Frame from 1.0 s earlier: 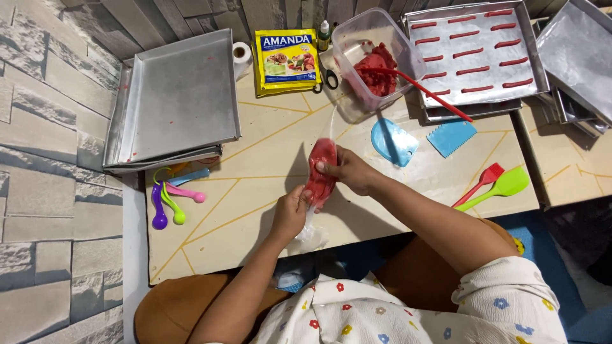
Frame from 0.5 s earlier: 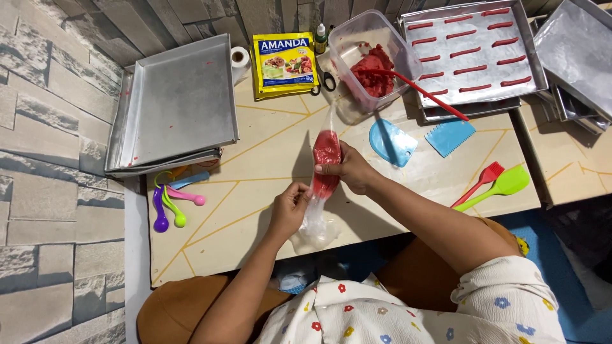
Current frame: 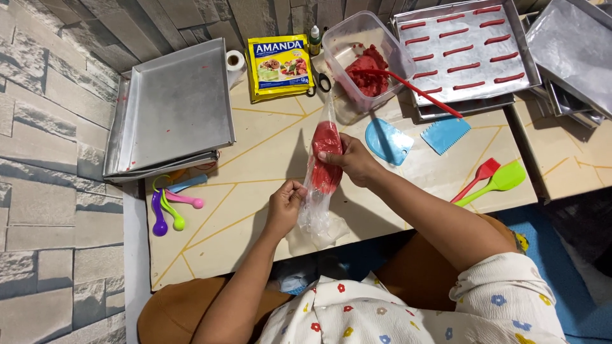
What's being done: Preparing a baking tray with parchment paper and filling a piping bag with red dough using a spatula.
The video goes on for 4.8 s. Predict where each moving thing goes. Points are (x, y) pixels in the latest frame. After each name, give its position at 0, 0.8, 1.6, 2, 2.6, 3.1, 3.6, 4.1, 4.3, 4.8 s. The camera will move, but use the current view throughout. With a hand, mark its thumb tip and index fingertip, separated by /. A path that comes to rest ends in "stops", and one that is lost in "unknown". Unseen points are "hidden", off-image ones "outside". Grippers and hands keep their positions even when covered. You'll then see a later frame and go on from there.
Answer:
clear piping bag with red dough: (323, 179) (318, 197) (318, 197) (319, 194) (310, 178) stops
left hand: (304, 189)/(305, 194) (304, 190)/(300, 183) (300, 189)/(301, 188) (298, 186)/(299, 185) (291, 190)/(280, 168) (298, 195)/(292, 183) (291, 194)/(287, 182) (293, 195)/(286, 182) (286, 194)/(279, 180) (281, 192)/(280, 180)
right hand: (316, 158)/(321, 142) (304, 193)/(304, 168) (308, 194)/(307, 167) (309, 190)/(307, 164) (320, 177)/(314, 146) (322, 178)/(318, 149) (322, 178)/(320, 147) (323, 185)/(320, 154) (326, 183)/(321, 154) (353, 157)/(346, 140)

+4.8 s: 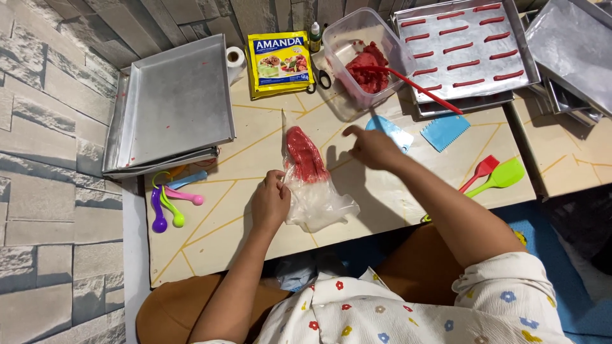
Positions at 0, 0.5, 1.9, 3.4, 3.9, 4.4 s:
clear piping bag with red dough: (309, 172) (308, 172) (307, 169) (303, 163) stops
rounded blue dough scraper: (390, 131) (390, 131) (367, 143) (295, 178) (313, 161) (312, 183)
left hand: (283, 189)/(281, 177) (345, 234)/(339, 191) (310, 218)/(328, 196) (326, 215)/(340, 212) (313, 210)/(329, 203) (332, 219)/(332, 212)
right hand: (355, 154)/(347, 137) (401, 134)/(399, 111) (376, 150)/(372, 128) (309, 175)/(299, 172) (326, 162)/(323, 159) (325, 183)/(316, 178)

